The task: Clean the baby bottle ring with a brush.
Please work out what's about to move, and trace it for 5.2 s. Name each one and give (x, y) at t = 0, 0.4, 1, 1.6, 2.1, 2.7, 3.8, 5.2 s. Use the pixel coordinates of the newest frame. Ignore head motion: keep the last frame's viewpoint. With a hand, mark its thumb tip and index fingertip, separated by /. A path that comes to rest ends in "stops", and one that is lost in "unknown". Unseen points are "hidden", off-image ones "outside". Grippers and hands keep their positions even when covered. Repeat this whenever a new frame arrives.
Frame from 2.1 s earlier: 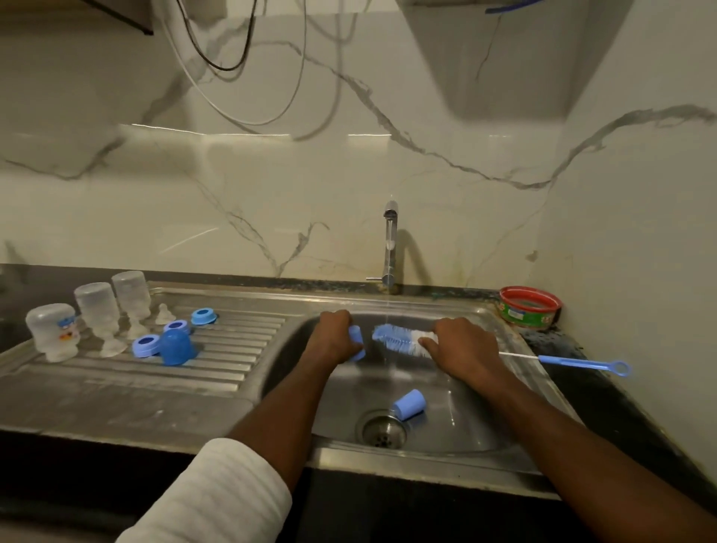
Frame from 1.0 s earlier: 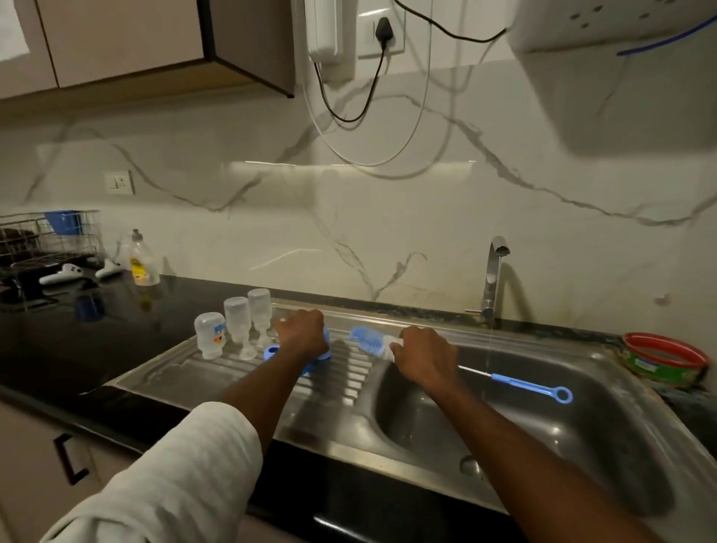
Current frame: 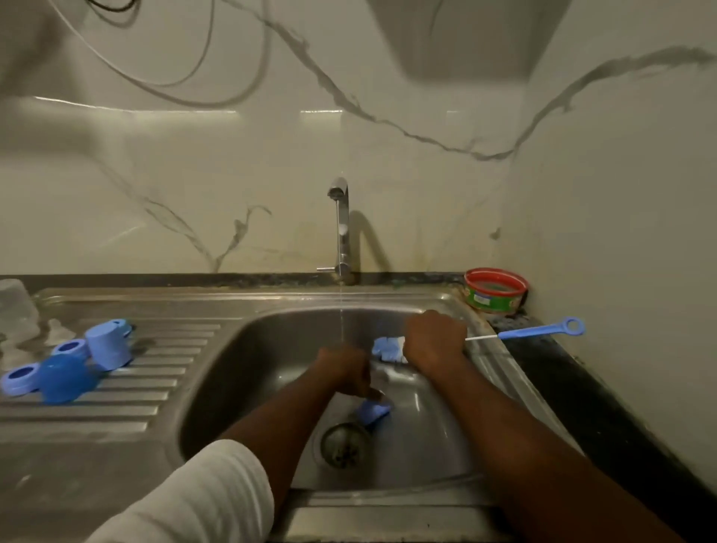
blue and white bottle brush: (476, 338) (482, 343) (480, 340) (454, 332) (458, 334) (459, 340) (461, 341) (447, 350)
light blue bottle cap: (373, 412) (363, 366) (347, 308) (359, 319) (360, 316) (356, 309) (349, 308) (347, 315)
left hand: (385, 398)/(364, 383) (369, 378)/(356, 363) (360, 319)/(345, 293) (370, 322)/(359, 306) (367, 324)/(359, 304) (368, 316)/(360, 298) (359, 317)/(324, 289) (363, 312)/(365, 322)
right hand: (415, 330)/(412, 331) (420, 330)/(421, 330) (408, 330)/(413, 322) (373, 312)/(385, 293) (383, 309)/(391, 292) (386, 302)/(392, 288) (382, 305)/(387, 294) (369, 307)/(374, 294)

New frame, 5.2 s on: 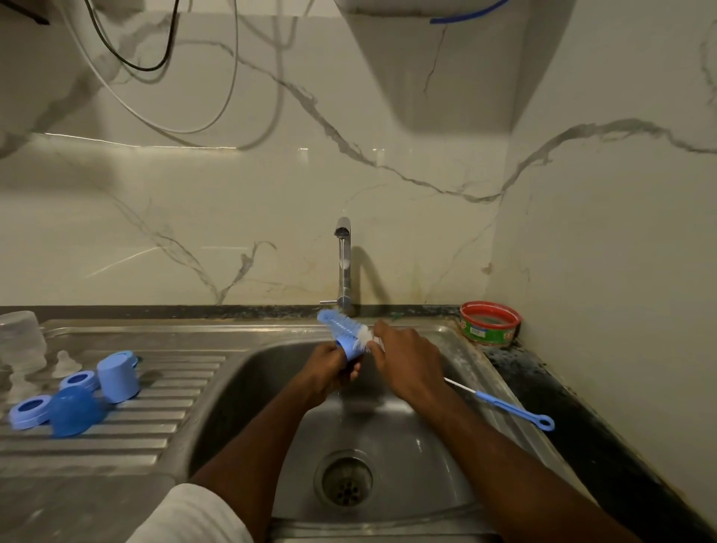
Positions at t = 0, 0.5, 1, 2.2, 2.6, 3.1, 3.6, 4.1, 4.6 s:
blue and white bottle brush: (447, 381) (448, 375) (455, 377) (450, 371) (446, 373) (446, 371) (449, 369) (455, 372) (461, 375)
light blue bottle cap: (351, 347) (353, 342) (349, 334) (352, 341) (352, 343) (346, 325) (343, 339) (340, 331) (349, 340)
left hand: (365, 343)/(367, 353) (353, 338)/(362, 349) (342, 332)/(350, 336) (361, 341)/(364, 344) (364, 346)/(365, 351) (352, 322)/(360, 335) (352, 325)/(355, 339) (350, 325)/(354, 334) (351, 344)/(346, 332)
right hand: (372, 339)/(376, 326) (376, 337)/(381, 321) (381, 338)/(386, 326) (375, 335)/(381, 322) (368, 339)/(372, 324) (366, 339)/(369, 326) (371, 337)/(375, 325) (382, 332)/(390, 319) (390, 339)/(397, 326)

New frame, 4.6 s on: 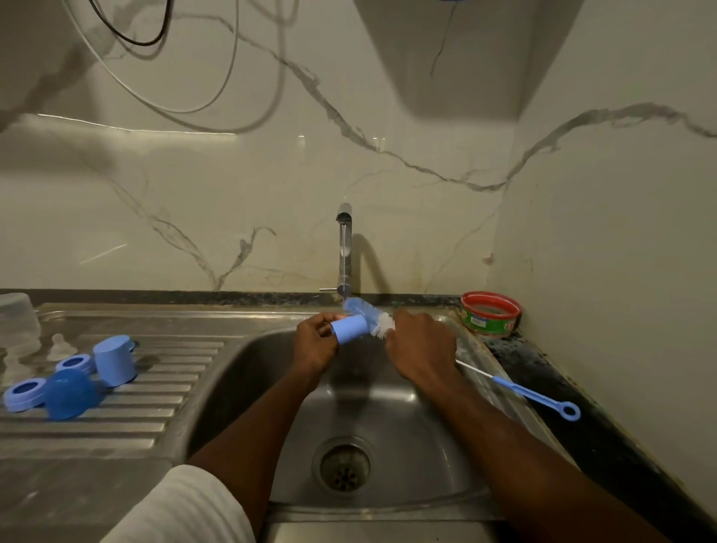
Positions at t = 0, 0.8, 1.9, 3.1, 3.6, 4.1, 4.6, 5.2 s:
blue and white bottle brush: (462, 364) (463, 376) (468, 380) (457, 375) (454, 371) (468, 368) (499, 371) (487, 356)
light blue bottle cap: (348, 328) (364, 331) (341, 318) (334, 329) (345, 336) (354, 327) (341, 335) (336, 348)
left hand: (351, 331)/(346, 320) (354, 330)/(354, 323) (329, 321)/(330, 311) (330, 328)/(324, 325) (346, 332)/(346, 331) (364, 321)/(355, 321) (352, 335)/(336, 324) (336, 355)/(337, 333)
right hand: (390, 327)/(397, 314) (389, 318)/(401, 309) (388, 318)/(394, 316) (383, 327)/(396, 318) (368, 333)/(385, 321) (385, 324)/(401, 316) (414, 347)/(418, 336) (400, 334)/(412, 332)

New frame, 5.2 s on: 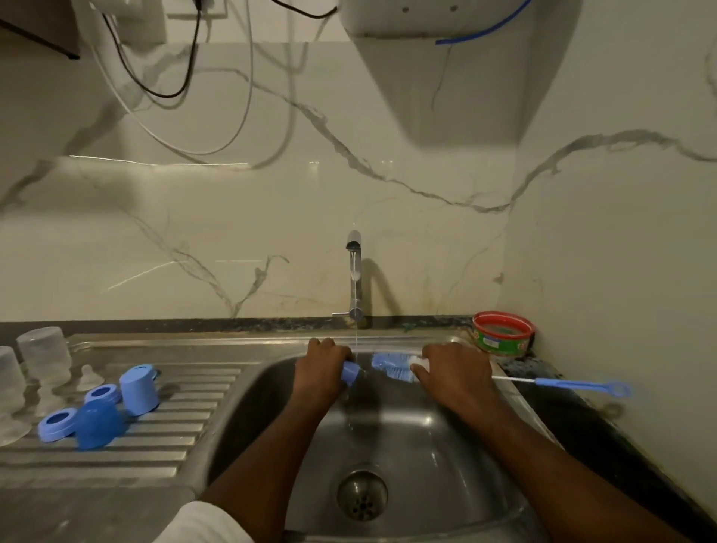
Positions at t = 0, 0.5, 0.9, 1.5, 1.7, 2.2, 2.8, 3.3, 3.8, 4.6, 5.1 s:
blue and white bottle brush: (501, 378) (484, 374) (481, 377) (476, 353) (481, 384) (476, 379) (471, 379) (476, 382) (478, 380) (473, 371) (471, 355)
light blue bottle cap: (350, 373) (356, 371) (363, 370) (352, 353) (360, 354) (352, 364) (348, 371) (351, 365) (354, 366) (351, 369) (347, 361)
left hand: (350, 380)/(350, 358) (369, 383)/(367, 357) (373, 383)/(370, 353) (369, 365)/(358, 344) (372, 367)/(363, 343) (367, 378)/(358, 340) (364, 384)/(352, 353) (364, 377)/(349, 354) (365, 376)/(354, 353) (369, 390)/(356, 355) (357, 374)/(345, 340)
right hand: (412, 358)/(424, 355) (399, 369)/(405, 354) (387, 376)/(400, 351) (396, 360)/(397, 342) (394, 352)/(410, 355) (386, 358)/(394, 342) (383, 365)/(390, 349) (391, 362)/(398, 345) (392, 363)/(399, 350) (395, 365)/(398, 349) (390, 351)/(394, 346)

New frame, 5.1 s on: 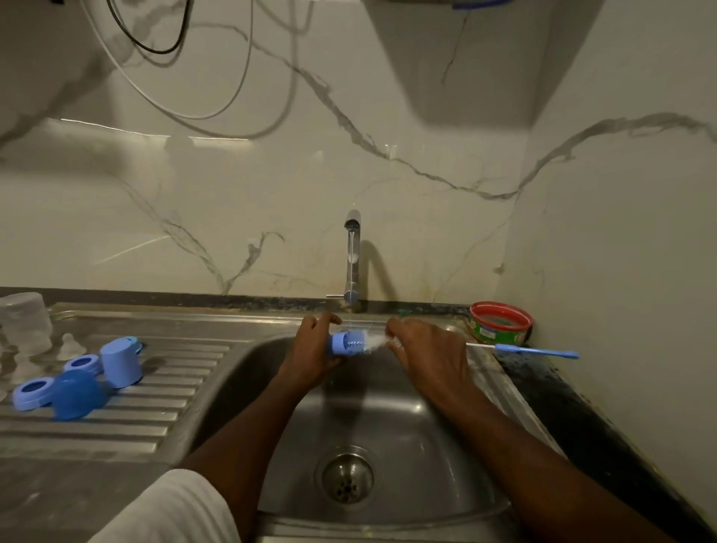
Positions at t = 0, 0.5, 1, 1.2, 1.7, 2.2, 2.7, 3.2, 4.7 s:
blue and white bottle brush: (468, 344) (484, 389) (467, 360) (476, 379) (476, 351) (481, 362) (464, 343) (467, 362) (450, 336)
light blue bottle cap: (339, 344) (343, 345) (339, 346) (345, 339) (350, 348) (364, 354) (356, 360) (355, 363) (341, 352)
left hand: (349, 357)/(338, 322) (354, 356)/(345, 335) (355, 357)/(346, 344) (360, 355)/(352, 326) (355, 361)/(353, 334) (367, 373)/(370, 339) (370, 375)/(369, 340) (373, 370)/(371, 343) (356, 356)/(351, 338)
right hand: (385, 336)/(389, 331) (391, 359)/(398, 360) (390, 362)/(385, 336) (380, 357)/(387, 348) (394, 345)/(396, 335) (397, 351)/(403, 337) (396, 356)/(397, 337) (389, 334)/(378, 304) (396, 329)/(404, 298)

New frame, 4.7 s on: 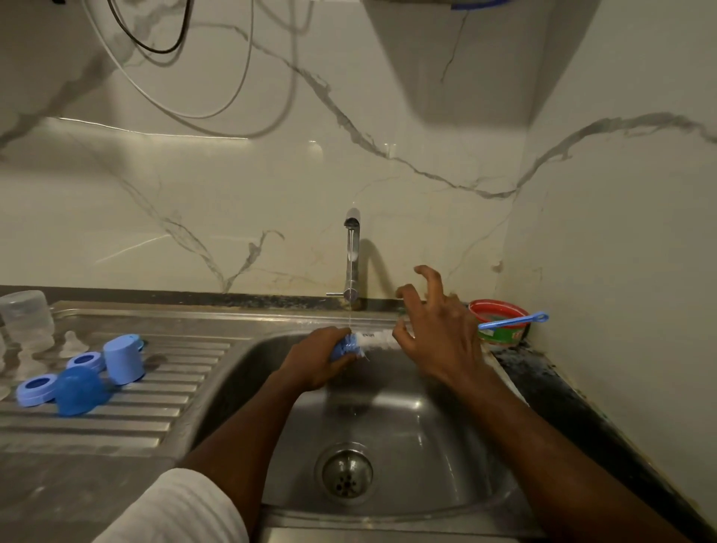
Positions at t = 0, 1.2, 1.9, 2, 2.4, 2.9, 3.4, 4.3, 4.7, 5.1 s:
blue and white bottle brush: (448, 333) (488, 354) (491, 351) (489, 356) (492, 358) (494, 350) (488, 357) (479, 360) (484, 362) (488, 363)
light blue bottle cap: (341, 349) (361, 339) (364, 339) (353, 340) (354, 349) (348, 363) (344, 351) (348, 349) (349, 336) (350, 333)
left hand: (356, 353)/(351, 335) (365, 360)/(360, 329) (364, 360)/(365, 324) (359, 353)/(361, 317) (355, 361)/(367, 327) (336, 353)/(348, 335) (351, 365)/(343, 343) (354, 364)/(346, 343) (354, 351)/(342, 331) (353, 353)/(343, 331)
right hand: (396, 326)/(403, 295) (405, 326)/(411, 324) (403, 334)/(411, 324) (400, 338)/(409, 325) (402, 341)/(415, 338) (419, 356)/(429, 344) (411, 366)/(424, 351) (403, 373)/(415, 357) (406, 373)/(420, 356) (409, 374)/(423, 359)

